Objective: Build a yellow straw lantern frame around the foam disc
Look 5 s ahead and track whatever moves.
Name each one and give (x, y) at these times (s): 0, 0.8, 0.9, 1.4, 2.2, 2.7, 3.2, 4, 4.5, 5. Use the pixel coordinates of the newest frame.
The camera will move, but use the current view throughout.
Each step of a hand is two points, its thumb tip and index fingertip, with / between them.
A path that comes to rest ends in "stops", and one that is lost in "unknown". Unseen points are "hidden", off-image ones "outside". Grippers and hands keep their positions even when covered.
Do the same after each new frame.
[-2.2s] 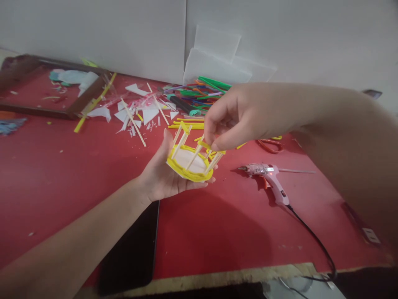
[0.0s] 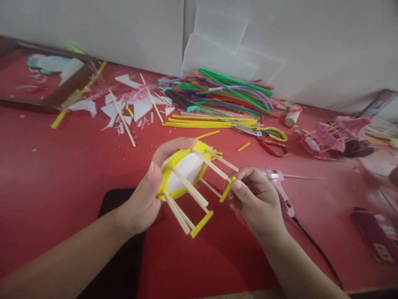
yellow lantern frame with foam disc and sticks: (185, 174) (174, 163) (175, 164) (176, 168) (176, 168) (177, 168) (174, 160) (187, 173) (188, 171) (181, 164)
short yellow straw piece: (228, 189) (224, 172) (225, 174) (227, 181) (228, 180) (228, 180) (221, 167) (227, 187) (231, 185) (210, 173)
left hand: (153, 157)/(191, 146) (138, 144)/(172, 130) (141, 146)/(174, 132) (135, 150)/(179, 137) (135, 149)/(179, 137) (138, 151)/(178, 138) (141, 130)/(177, 131) (166, 149)/(186, 142) (167, 144)/(194, 140) (160, 134)/(201, 147)
right hand: (231, 179)/(235, 184) (223, 184)/(225, 188) (221, 185)/(224, 190) (221, 187)/(223, 191) (218, 189)/(226, 190) (217, 189)/(227, 190) (233, 190)/(234, 189) (223, 204)/(228, 183) (231, 201)/(232, 183) (283, 198)/(290, 190)

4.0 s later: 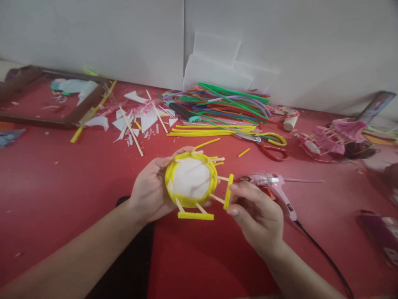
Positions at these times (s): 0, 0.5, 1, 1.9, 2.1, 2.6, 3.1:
yellow lantern frame with foam disc and sticks: (192, 179) (193, 178) (185, 171) (188, 177) (185, 172) (179, 170) (178, 170)
pink hot glue gun: (269, 181) (269, 181) (269, 181) (314, 167) (315, 159) (297, 179) (279, 199)
short yellow straw piece: (228, 192) (232, 189) (213, 179) (215, 191) (206, 189) (196, 198) (192, 204)
left hand: (173, 159)/(190, 153) (173, 154)/(197, 150) (167, 145)/(203, 155) (166, 154)/(206, 166) (158, 143)/(205, 160) (155, 138)/(195, 138) (158, 137)/(188, 133)
right hand: (225, 207)/(228, 187) (233, 204)/(231, 187) (284, 202)/(291, 193) (284, 179)/(290, 176) (279, 169)/(287, 167) unknown

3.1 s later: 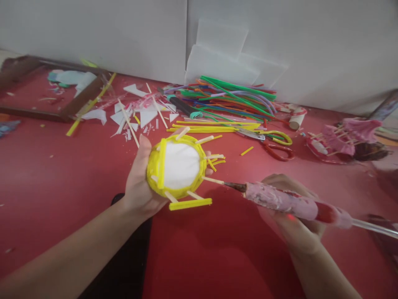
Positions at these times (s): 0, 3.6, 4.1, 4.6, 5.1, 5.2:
yellow lantern frame with foam disc and sticks: (177, 168) (182, 172) (181, 172) (181, 172) (182, 172) (184, 174)
pink hot glue gun: (287, 203) hidden (287, 192) stops
short yellow straw piece: (190, 203) (200, 215) (200, 215) (199, 215) (199, 220) (202, 222)
left hand: (155, 132)/(188, 128) (152, 135)/(195, 133) (153, 135)/(194, 132) (153, 134)/(195, 132) (153, 133)/(196, 133) (160, 137)/(199, 136)

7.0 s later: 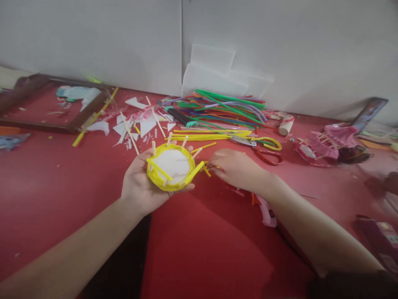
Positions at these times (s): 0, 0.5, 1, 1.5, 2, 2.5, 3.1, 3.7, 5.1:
yellow lantern frame with foam disc and sticks: (172, 167) (173, 170) (176, 176) (180, 184) (181, 183) (183, 186) (184, 188) stops
short yellow straw piece: hidden (216, 161) (218, 146) (224, 159) (223, 160) (218, 166) (218, 169) (218, 170) (219, 174)
short yellow straw piece: (195, 172) (202, 177) (210, 185) (212, 198) (213, 198) (218, 202) (218, 206) (218, 206) (219, 215)
left hand: (158, 152)/(175, 146) (160, 153)/(174, 148) (164, 149)/(186, 152) (171, 153)/(198, 166) (169, 153)/(196, 165) (171, 155)/(199, 166) (172, 154)/(202, 171) (172, 154)/(203, 170) (171, 154)/(206, 164)
right hand: (213, 167)/(210, 171) (217, 167)/(216, 170) (222, 147)/(216, 150) (218, 164)/(226, 165) (217, 161)/(222, 162) (213, 167)/(223, 170) (213, 168)/(222, 172) (212, 171)/(221, 174) (210, 171)/(218, 169)

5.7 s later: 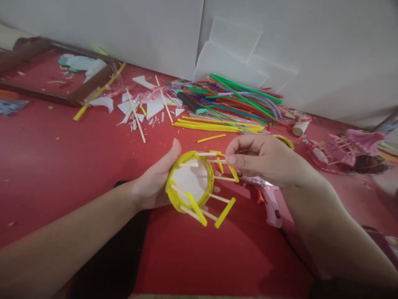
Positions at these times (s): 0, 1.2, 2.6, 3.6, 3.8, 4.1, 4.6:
yellow lantern frame with foam disc and sticks: (190, 181) (186, 172) (183, 157) (190, 156) (190, 160) (188, 171) (189, 180)
pink hot glue gun: (263, 186) (263, 186) (263, 186) (303, 149) (310, 144) (282, 162) (277, 168)
short yellow straw piece: (233, 171) (225, 152) (220, 136) (228, 152) (232, 157) (227, 188) (224, 204)
short yellow straw piece: (225, 213) (222, 197) (216, 170) (216, 164) (215, 168) (196, 188) (197, 201)
left hand: (179, 141)/(219, 168) (172, 134)/(213, 149) (173, 136)/(192, 136) (173, 132)/(201, 142) (177, 136)/(206, 149) (177, 136)/(216, 156) (181, 143)/(217, 177)
right hand: (219, 164)/(229, 162) (224, 164)/(235, 160) (268, 185)/(291, 204) unknown

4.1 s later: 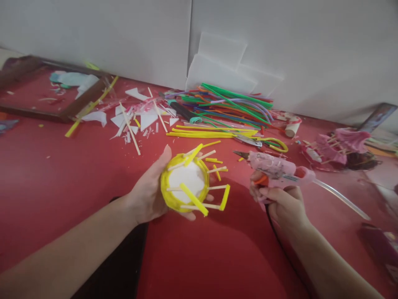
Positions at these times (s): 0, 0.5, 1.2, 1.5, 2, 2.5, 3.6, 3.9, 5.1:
yellow lantern frame with foam disc and sticks: (185, 183) (187, 192) (188, 192) (187, 192) (185, 185) (184, 183) (183, 183) (184, 185) (174, 167)
pink hot glue gun: (276, 169) (273, 174) (268, 180) (267, 179) (275, 180) (272, 182) (270, 181) (274, 177) (266, 195)
short yellow straw piece: (225, 198) (223, 215) (224, 217) (224, 215) (222, 205) (221, 201) (221, 201) (222, 205) (209, 169)
short yellow straw piece: (194, 199) (195, 214) (197, 214) (196, 212) (188, 204) (187, 201) (185, 201) (190, 205) (172, 170)
left hand: (172, 148)/(212, 165) (177, 154)/(214, 187) (177, 154)/(215, 189) (177, 153)/(213, 189) (171, 148)/(209, 169) (168, 146)/(204, 164) (167, 146)/(202, 163) (168, 149)/(208, 165) (151, 142)/(185, 151)

